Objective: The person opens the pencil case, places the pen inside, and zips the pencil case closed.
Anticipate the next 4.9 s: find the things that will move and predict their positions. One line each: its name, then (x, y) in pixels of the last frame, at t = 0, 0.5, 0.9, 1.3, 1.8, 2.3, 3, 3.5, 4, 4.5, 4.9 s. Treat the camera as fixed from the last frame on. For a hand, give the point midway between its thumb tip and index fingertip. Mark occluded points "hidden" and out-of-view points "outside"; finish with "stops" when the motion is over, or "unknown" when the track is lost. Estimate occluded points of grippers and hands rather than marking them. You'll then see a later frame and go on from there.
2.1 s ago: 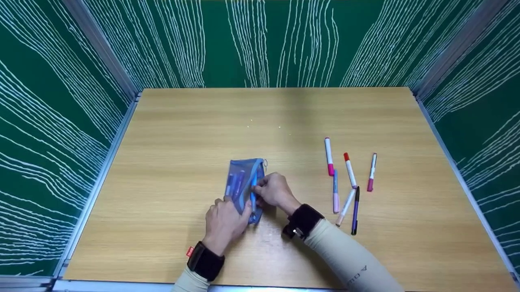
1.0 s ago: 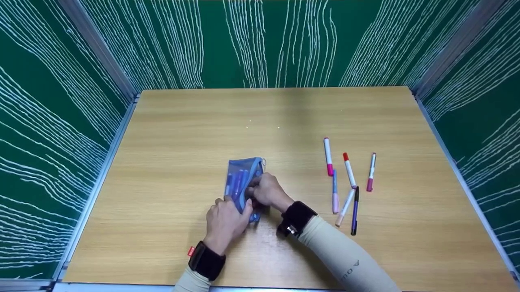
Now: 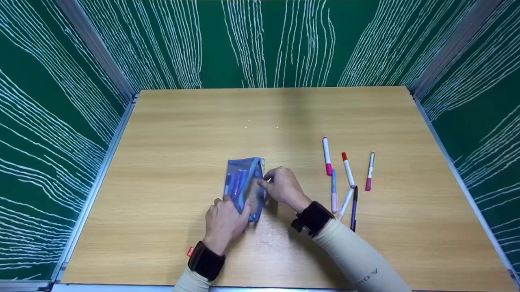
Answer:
thick white marker with magenta cap: (327, 157) (327, 157) (327, 157) (327, 157) (327, 157) (324, 153) (326, 153) (305, 161) (291, 170) (274, 184) (261, 192)
right hand: (270, 181) (285, 171) (296, 163) (309, 158) (327, 156) (337, 156) (341, 156) (319, 162) (305, 170) (289, 184) (276, 191)

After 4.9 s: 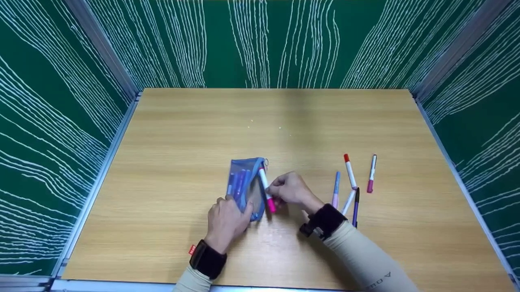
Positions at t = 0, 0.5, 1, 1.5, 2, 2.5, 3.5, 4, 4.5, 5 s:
thick white marker with magenta cap: (267, 190) (253, 191) (237, 187) (236, 188) hidden hidden hidden hidden hidden hidden
right hand: (278, 191) (263, 190) (257, 194) (257, 190) (268, 183) (286, 180) (319, 176) (336, 179) (348, 189) (348, 192)

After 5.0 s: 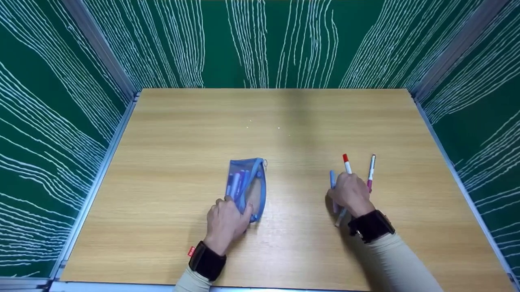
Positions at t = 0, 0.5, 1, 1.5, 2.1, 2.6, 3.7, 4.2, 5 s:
blue pen with lilac cap: (334, 191) (323, 188) (307, 189) (289, 190) (271, 190) (259, 192) (248, 192) hidden hidden
right hand: (347, 192) (334, 192) (316, 191) (299, 191) (279, 192) (268, 191) (265, 192) (277, 189) (312, 189)

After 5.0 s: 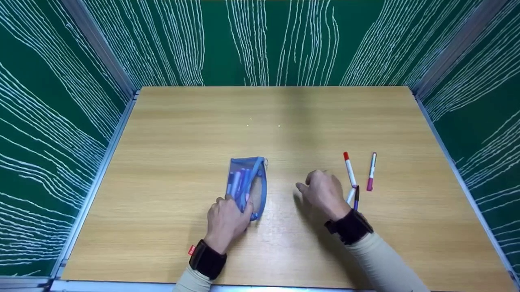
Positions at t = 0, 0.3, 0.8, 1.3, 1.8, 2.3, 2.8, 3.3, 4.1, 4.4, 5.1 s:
white pen with peach cap: (350, 198) (350, 198) (350, 198) (339, 210) (333, 203) (325, 196) (310, 192) (296, 191) (268, 189) (261, 188) (246, 187)
right hand: (313, 187) (330, 188) (352, 191) (356, 197) (351, 196) (339, 195) (321, 189) (306, 188) (278, 187) (271, 186) (258, 186)

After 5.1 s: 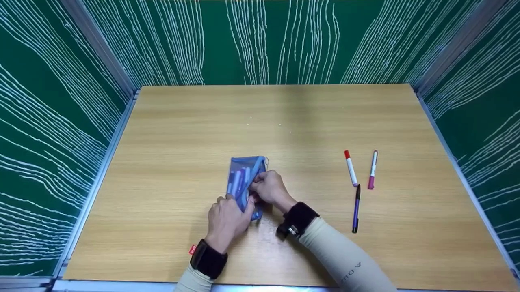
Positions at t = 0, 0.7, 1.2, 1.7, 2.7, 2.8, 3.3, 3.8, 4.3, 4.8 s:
white marker with red cap: (351, 168) (351, 168) (351, 168) (351, 168) (351, 168) (351, 168) (351, 168) (349, 164) (347, 162) (334, 166)
right hand: (259, 185) (259, 184) (266, 182) (281, 179) (325, 171) (331, 168) (356, 165) (363, 168) (362, 167) (345, 170)

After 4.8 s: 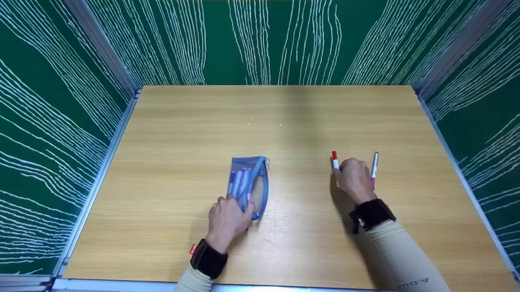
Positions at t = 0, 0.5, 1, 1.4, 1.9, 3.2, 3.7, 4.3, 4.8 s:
white marker with red cap: (336, 168) (318, 175) (301, 181) (286, 187) (269, 189) (254, 190) stops
right hand: (346, 172) (328, 175) (311, 182) (295, 188) (277, 190) (266, 191) (273, 188) (292, 183) (312, 178)

